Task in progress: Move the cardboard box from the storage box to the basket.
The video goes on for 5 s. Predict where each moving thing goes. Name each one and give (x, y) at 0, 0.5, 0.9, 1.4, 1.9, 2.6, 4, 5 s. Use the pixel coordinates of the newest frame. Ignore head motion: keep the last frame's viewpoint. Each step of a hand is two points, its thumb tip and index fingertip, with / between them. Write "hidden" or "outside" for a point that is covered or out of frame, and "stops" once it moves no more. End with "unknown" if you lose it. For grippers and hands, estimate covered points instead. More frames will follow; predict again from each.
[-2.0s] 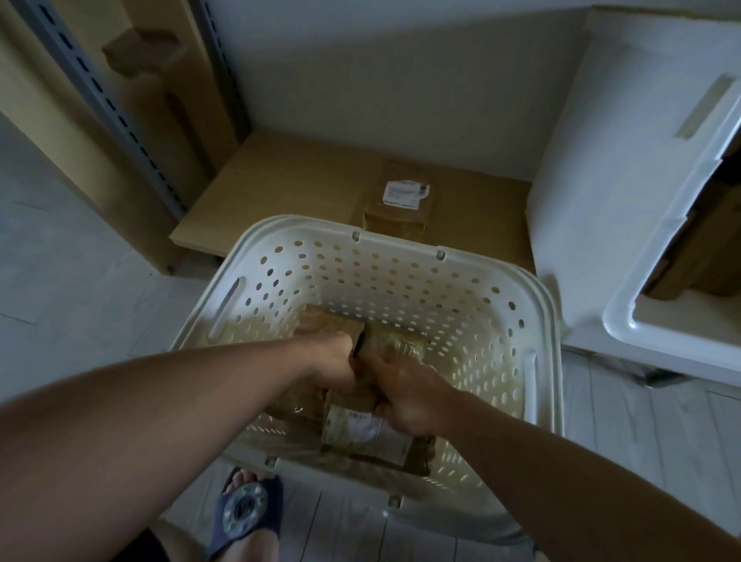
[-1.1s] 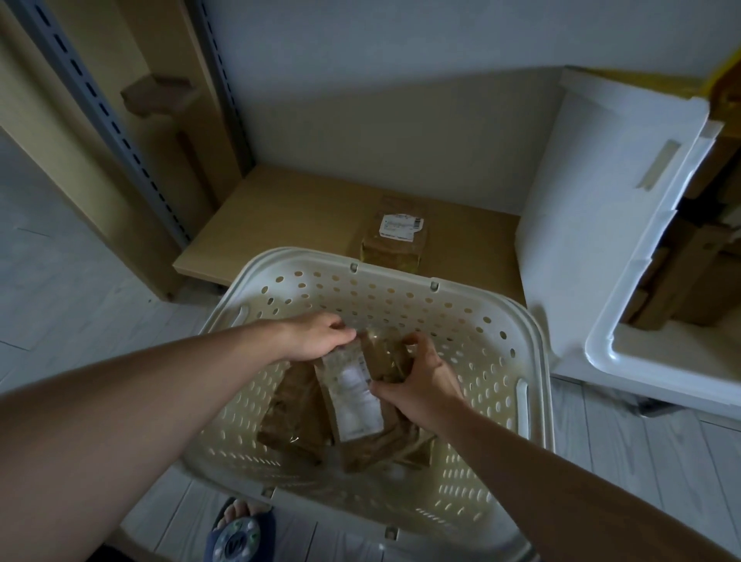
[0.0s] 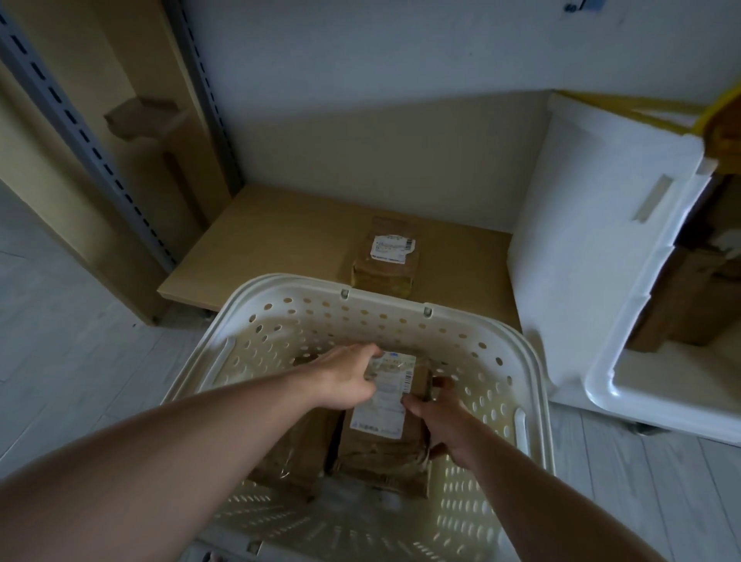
left hand: (373, 380)/(382, 346) (354, 400)/(376, 363) (355, 344)/(381, 310) (534, 268)/(584, 196) outside (699, 193)/(667, 163) outside outside
right hand: (402, 397)/(421, 385) (397, 398)/(407, 387) (407, 378)/(398, 315) (622, 336)/(647, 192) outside (692, 211)/(698, 200) outside outside

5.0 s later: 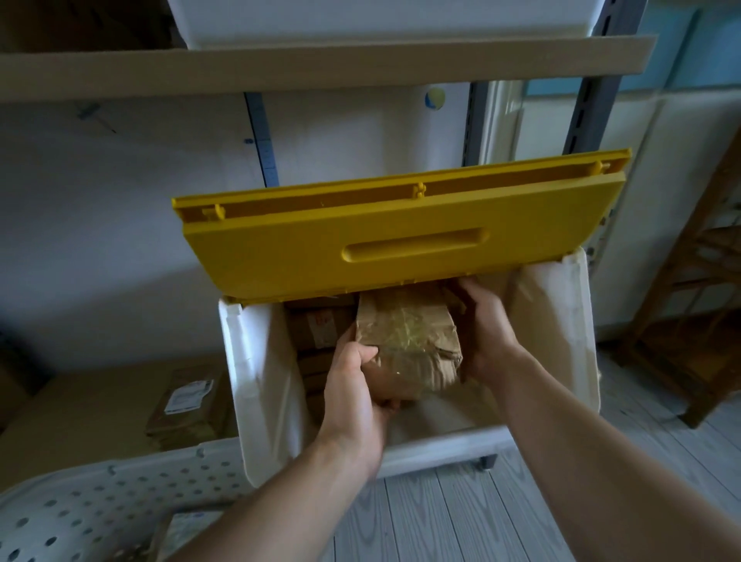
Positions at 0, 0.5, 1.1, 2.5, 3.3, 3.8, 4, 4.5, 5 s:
long crumpled taped cardboard box: (408, 340) (417, 466) (162, 500) outside outside outside (30, 399) (40, 411) (43, 414)
left hand: (374, 350)/(385, 326) outside/(367, 477) outside/(31, 456) outside outside outside outside outside outside
right hand: (451, 274)/(419, 280) (428, 379)/(414, 374) (221, 408)/(214, 394) outside outside/(11, 416) (51, 356)/(105, 329) (99, 332)/(110, 301) (112, 380)/(119, 314) (111, 384)/(122, 327)

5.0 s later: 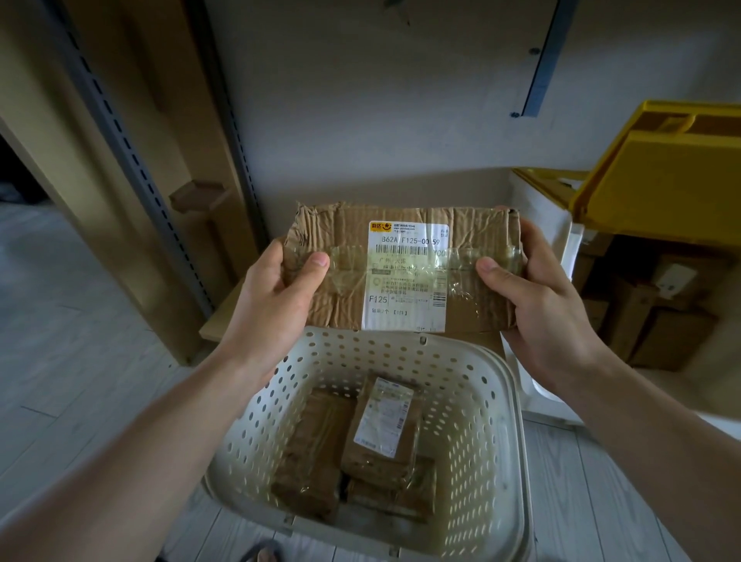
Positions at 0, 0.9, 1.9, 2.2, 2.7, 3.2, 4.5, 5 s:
long crumpled taped cardboard box: (404, 270) (396, 307) (398, 483) (392, 489) (384, 498) (385, 507) (401, 518) (401, 518)
left hand: (321, 253)/(332, 248) (338, 261)/(322, 260) (349, 466)/(348, 433) (344, 493)/(350, 445) (348, 527)/(364, 446) (348, 517)/(380, 462) (392, 429)/(398, 409) (484, 340)/(508, 324)
right hand: (480, 264)/(486, 218) (466, 293)/(467, 253) (445, 501)/(433, 441) (447, 521)/(435, 468) (430, 493)/(422, 467) (437, 520)/(423, 476) (429, 455)/(415, 410) (527, 366)/(524, 325)

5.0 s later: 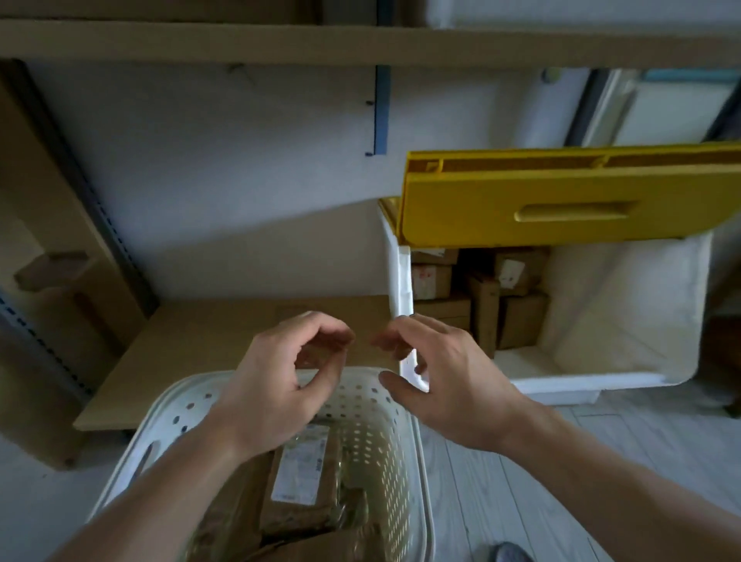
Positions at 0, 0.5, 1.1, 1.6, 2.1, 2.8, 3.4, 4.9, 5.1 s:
medium cardboard box with wraparound label: (519, 272) (519, 272) (522, 271) (525, 265) (532, 308) (429, 343) (311, 338) (258, 283) (281, 278)
left hand: (341, 361)/(356, 343) (495, 324)/(503, 290) (519, 269)/(531, 254) (523, 259)/(537, 257) (555, 259)/(542, 281) (396, 340)/(417, 319) (276, 337)/(284, 299) (172, 322)/(165, 291) (200, 317)/(186, 295)
right hand: (377, 376)/(372, 340) (520, 343)/(523, 327) (526, 281)/(533, 265) (540, 269)/(542, 251) (594, 275)/(561, 297) (481, 330)/(502, 318) (301, 322)/(345, 275) (305, 298)/(317, 285) (306, 285)/(332, 250)

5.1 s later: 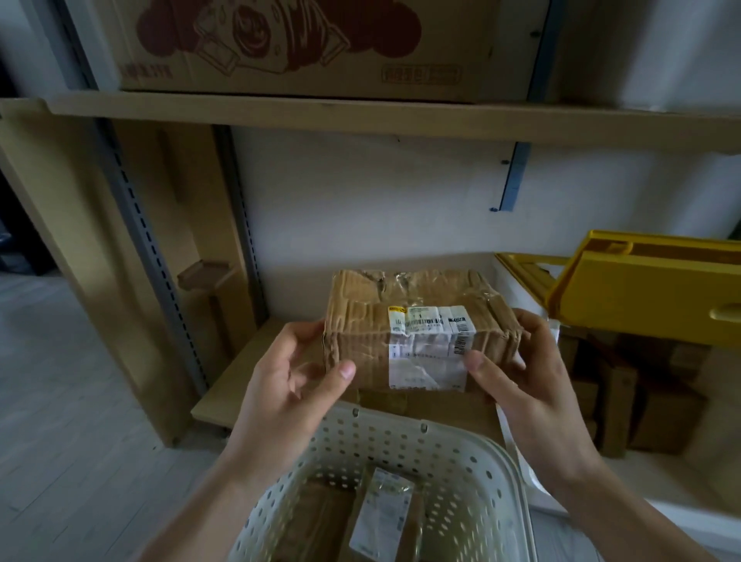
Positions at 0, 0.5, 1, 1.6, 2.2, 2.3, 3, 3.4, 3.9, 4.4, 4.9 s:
medium cardboard box with wraparound label: (417, 330) (417, 348) (414, 370) (427, 506) (445, 546) (446, 550) (455, 559) outside outside outside (445, 558)
left hand: (359, 363)/(343, 336) (343, 349)/(343, 353) (359, 372)/(359, 359) (413, 551)/(406, 518) outside/(429, 538) outside/(427, 533) (442, 560)/outside (433, 552)/(431, 554) (436, 558)/(428, 536) (437, 558)/(430, 540) (408, 523)/(401, 496)
right hand: (462, 351)/(485, 317) (511, 349)/(483, 337) (493, 352)/(470, 355) (425, 460)/(435, 423) (450, 509)/(439, 456) (452, 511)/(445, 468) (458, 500)/(456, 472) (462, 501)/(462, 497) (453, 512)/(437, 480) (443, 544)/(442, 497) (465, 552)/(453, 524)

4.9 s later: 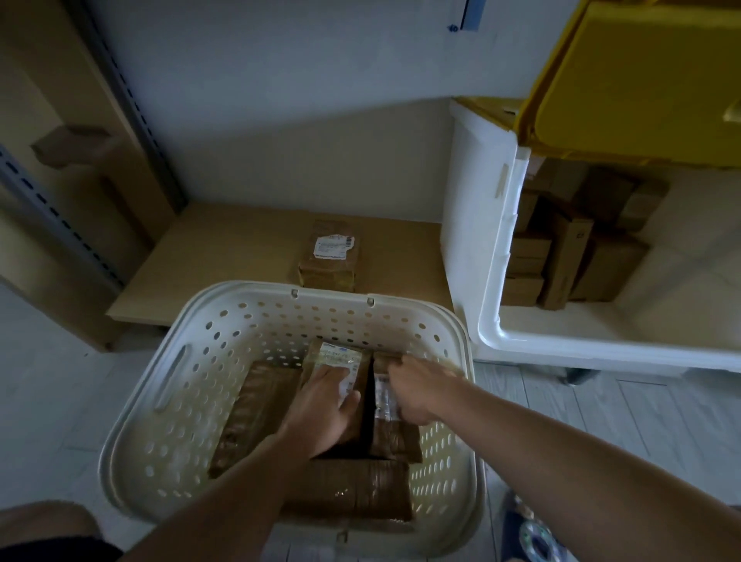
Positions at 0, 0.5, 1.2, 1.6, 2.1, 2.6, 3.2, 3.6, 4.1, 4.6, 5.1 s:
small box wrapped in yellowish tape: (634, 200) (634, 200) (634, 200) (634, 200) (636, 197) (628, 197) (731, 291) (579, 285) (357, 211) (309, 199) (303, 181)
left hand: (356, 389)/(349, 367) (373, 301)/(386, 290) (626, 281)/(656, 264) (643, 229)/(665, 219) (642, 198)/(642, 189) (631, 202)/(642, 195) (709, 224)/(685, 228) (562, 216)/(525, 220) (274, 167)/(302, 177) (252, 186)/(247, 188) (270, 206)/(242, 158)
right hand: (412, 405)/(401, 383) (407, 365)/(390, 295) (638, 287)/(642, 269) (647, 239)/(650, 226) (638, 185)/(669, 175) (616, 193)/(632, 188) outside (579, 350)/(702, 271) (348, 195)/(422, 164) (380, 123)/(340, 168) (351, 139)/(352, 94)

